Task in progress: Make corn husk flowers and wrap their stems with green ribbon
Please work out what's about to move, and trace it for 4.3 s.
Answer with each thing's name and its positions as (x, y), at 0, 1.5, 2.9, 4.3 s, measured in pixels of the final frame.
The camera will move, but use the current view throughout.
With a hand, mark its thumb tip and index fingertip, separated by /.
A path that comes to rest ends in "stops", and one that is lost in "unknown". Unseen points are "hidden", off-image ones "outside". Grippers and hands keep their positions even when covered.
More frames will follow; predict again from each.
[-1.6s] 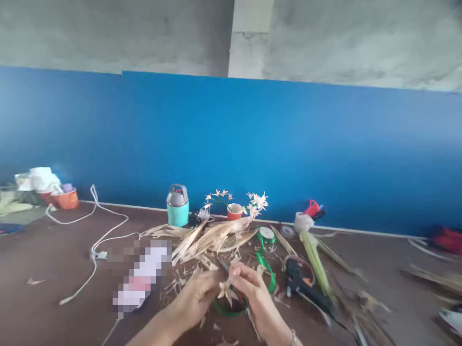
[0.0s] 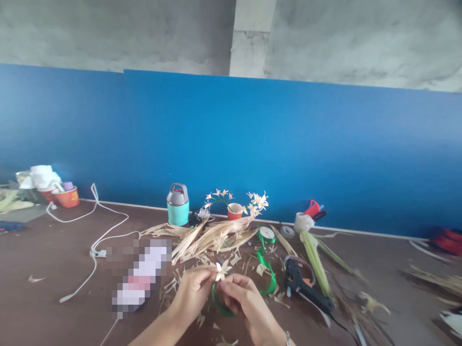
corn husk flower: (222, 270) (223, 269) (215, 269) (236, 226)
green ribbon: (224, 308) (222, 308) (222, 308) (232, 271)
left hand: (216, 271)/(218, 290) (225, 278)/(223, 286) (223, 276)/(228, 281) (209, 268)/(213, 269)
right hand: (220, 282)/(225, 295) (221, 284)/(223, 295) (221, 283)/(222, 293) (232, 234)/(230, 236)

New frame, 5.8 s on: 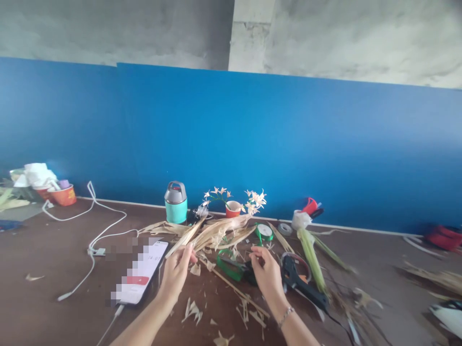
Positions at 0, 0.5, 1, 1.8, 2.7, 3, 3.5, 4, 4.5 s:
corn husk flower: (222, 339) (222, 339) (222, 339) (222, 339) (222, 339) (229, 321) (228, 251) (221, 237) (205, 223)
left hand: (192, 246)/(195, 262) (188, 245)/(192, 247) (198, 251)/(199, 254) (199, 250)/(201, 253) (224, 342)/(237, 335) (221, 308)/(233, 317) (221, 243)/(226, 237) (226, 242)/(227, 242) (209, 227)/(208, 229)
right hand: (256, 255)/(252, 251) (258, 252)/(252, 249) (261, 242)/(255, 245) (244, 248)/(242, 248) (249, 236)/(242, 236) (255, 230)/(245, 230) (235, 248)/(239, 259) (230, 240)/(232, 253) (231, 245)/(233, 256)

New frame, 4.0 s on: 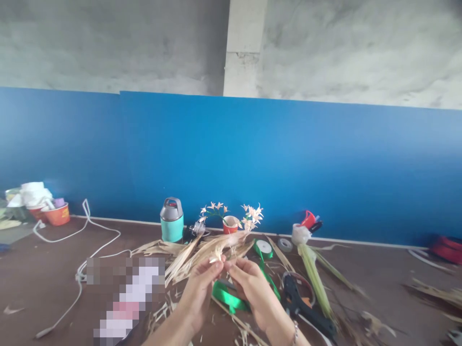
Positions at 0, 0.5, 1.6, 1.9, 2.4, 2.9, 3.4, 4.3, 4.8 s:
corn husk flower: (217, 257) (200, 241) (202, 242) (205, 245) (201, 243) (202, 243) (202, 243) (206, 237) (204, 237)
left hand: (222, 262)/(223, 262) (205, 246)/(204, 247) (206, 245)/(206, 247) (212, 249)/(212, 253) (208, 246)/(207, 251) (209, 248)/(208, 255) (211, 249)/(208, 250) (211, 250)/(213, 253) (210, 250)/(212, 255)
right hand: (225, 260)/(228, 274) (228, 265)/(230, 278) (229, 268)/(229, 281) (229, 270)/(229, 281) (229, 268)/(228, 281) (228, 268)/(228, 281) (220, 266)/(219, 280) (215, 269)/(212, 282) (243, 261)/(237, 265)

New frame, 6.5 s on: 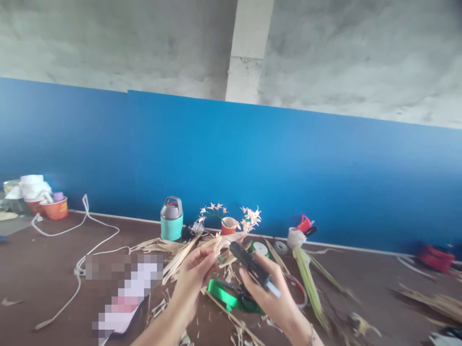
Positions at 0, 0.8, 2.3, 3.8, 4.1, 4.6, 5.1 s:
black hot glue gun: (250, 265) (245, 276) (245, 277) (246, 277) (246, 277) (250, 275) (251, 274)
right hand: (245, 272)/(246, 268) (239, 282)/(247, 287) (239, 282)/(244, 287) (239, 282)/(246, 289) (237, 282)/(244, 289) (240, 279)/(245, 283) (241, 281)/(247, 285)

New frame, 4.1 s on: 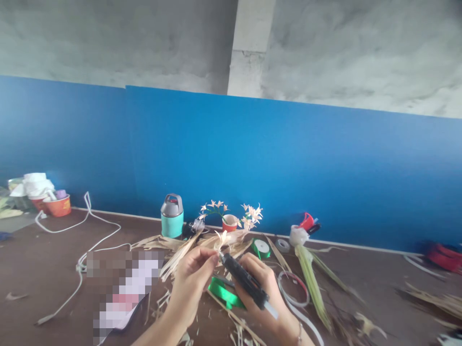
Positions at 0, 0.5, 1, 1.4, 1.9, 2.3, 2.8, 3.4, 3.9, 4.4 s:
corn husk flower: (222, 239) (223, 240) (224, 241) (224, 241) (222, 242) (222, 243) (216, 235) (217, 233) (229, 252) (226, 246)
green ribbon: (224, 292) (224, 292) (224, 292) (224, 292) (224, 292) (224, 292) (224, 292) (219, 290) (222, 272) (237, 270)
black hot glue gun: (244, 278) (249, 275) (249, 275) (249, 275) (248, 279) (260, 267) (294, 271) (303, 308) stops
left hand: (221, 255)/(218, 262) (223, 254)/(218, 263) (222, 255)/(218, 265) (222, 255)/(219, 263) (220, 257)/(218, 263) (216, 256)/(217, 260) (212, 248)/(211, 255) (214, 246)/(212, 255) (223, 266)/(216, 270) (221, 259)/(213, 263)
right hand: (237, 280)/(243, 287) (240, 277)/(245, 282) (240, 279)/(246, 283) (241, 279)/(245, 282) (238, 282)/(254, 288) (255, 273)/(259, 276) (302, 286)/(296, 274) (227, 301)/(222, 294) (240, 270)/(243, 277) (275, 279)/(265, 276)

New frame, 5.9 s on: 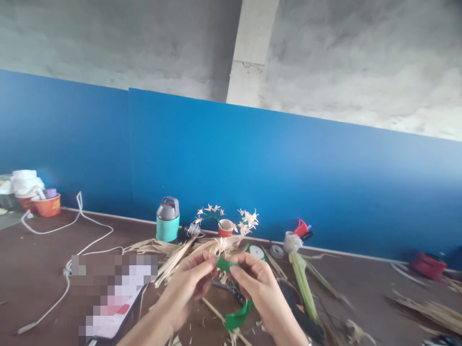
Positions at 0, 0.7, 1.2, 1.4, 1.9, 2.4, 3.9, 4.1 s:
corn husk flower: (219, 247) (216, 241) (221, 249) (221, 249) (220, 249) (223, 253) (228, 265) (228, 266)
green ribbon: (226, 264) (226, 264) (224, 263) (224, 262) (222, 262) (222, 266) (229, 308) (230, 307)
left hand: (220, 259)/(214, 268) (217, 255)/(212, 260) (219, 265)/(219, 263) (212, 260)/(214, 259) (220, 261)/(218, 274) (220, 263)/(212, 286) (223, 270)/(210, 297) (224, 272)/(213, 299)
right hand: (230, 264)/(229, 269) (228, 262)/(233, 270) (227, 262)/(229, 270) (227, 262)/(229, 269) (226, 261)/(228, 269) (226, 264)/(226, 271) (226, 276)/(227, 277) (229, 280)/(228, 280)

